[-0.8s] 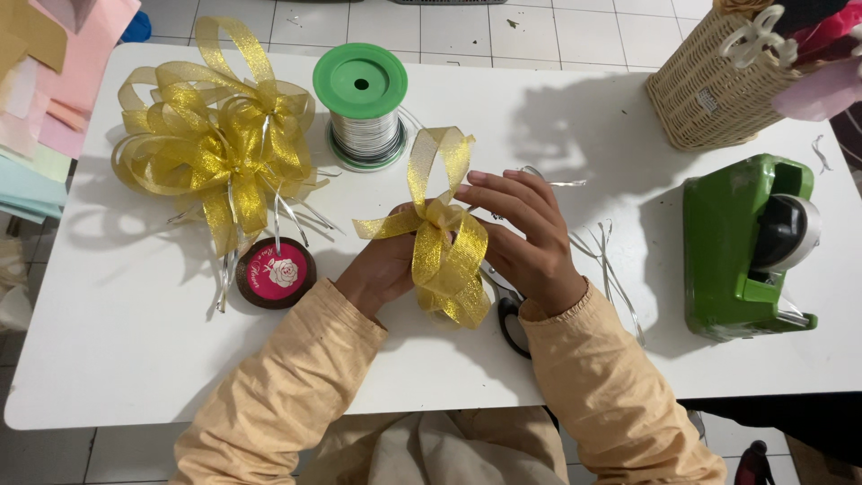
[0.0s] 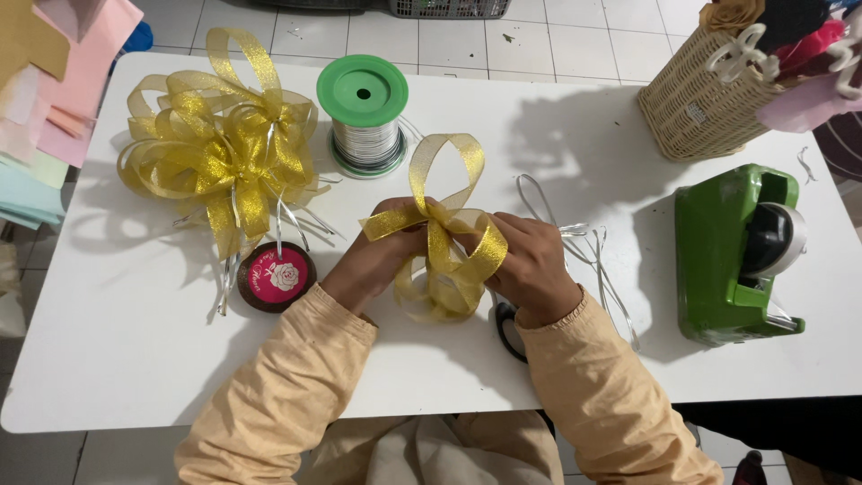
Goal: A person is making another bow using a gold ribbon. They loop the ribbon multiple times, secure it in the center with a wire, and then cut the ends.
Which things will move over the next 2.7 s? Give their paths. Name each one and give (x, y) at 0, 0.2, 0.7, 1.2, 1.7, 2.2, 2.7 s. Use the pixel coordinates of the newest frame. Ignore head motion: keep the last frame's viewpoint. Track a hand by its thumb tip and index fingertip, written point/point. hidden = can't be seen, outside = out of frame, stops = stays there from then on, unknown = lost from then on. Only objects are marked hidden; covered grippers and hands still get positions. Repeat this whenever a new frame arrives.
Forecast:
gold ribbon bow: (438, 220) (436, 215) (480, 296) (452, 238) (447, 221) (426, 207) (451, 241)
left hand: (452, 228)/(461, 219) (447, 223)/(448, 223) (458, 286)/(479, 295) (454, 243)/(454, 237) (453, 221)/(457, 223) (451, 212)/(455, 220) (449, 235)/(451, 232)
right hand: (463, 242)/(463, 246) (463, 228)/(473, 246) (476, 286)/(482, 300) (471, 236)/(481, 191) (458, 222)/(454, 234) (478, 221)/(460, 222) (462, 239)/(452, 238)

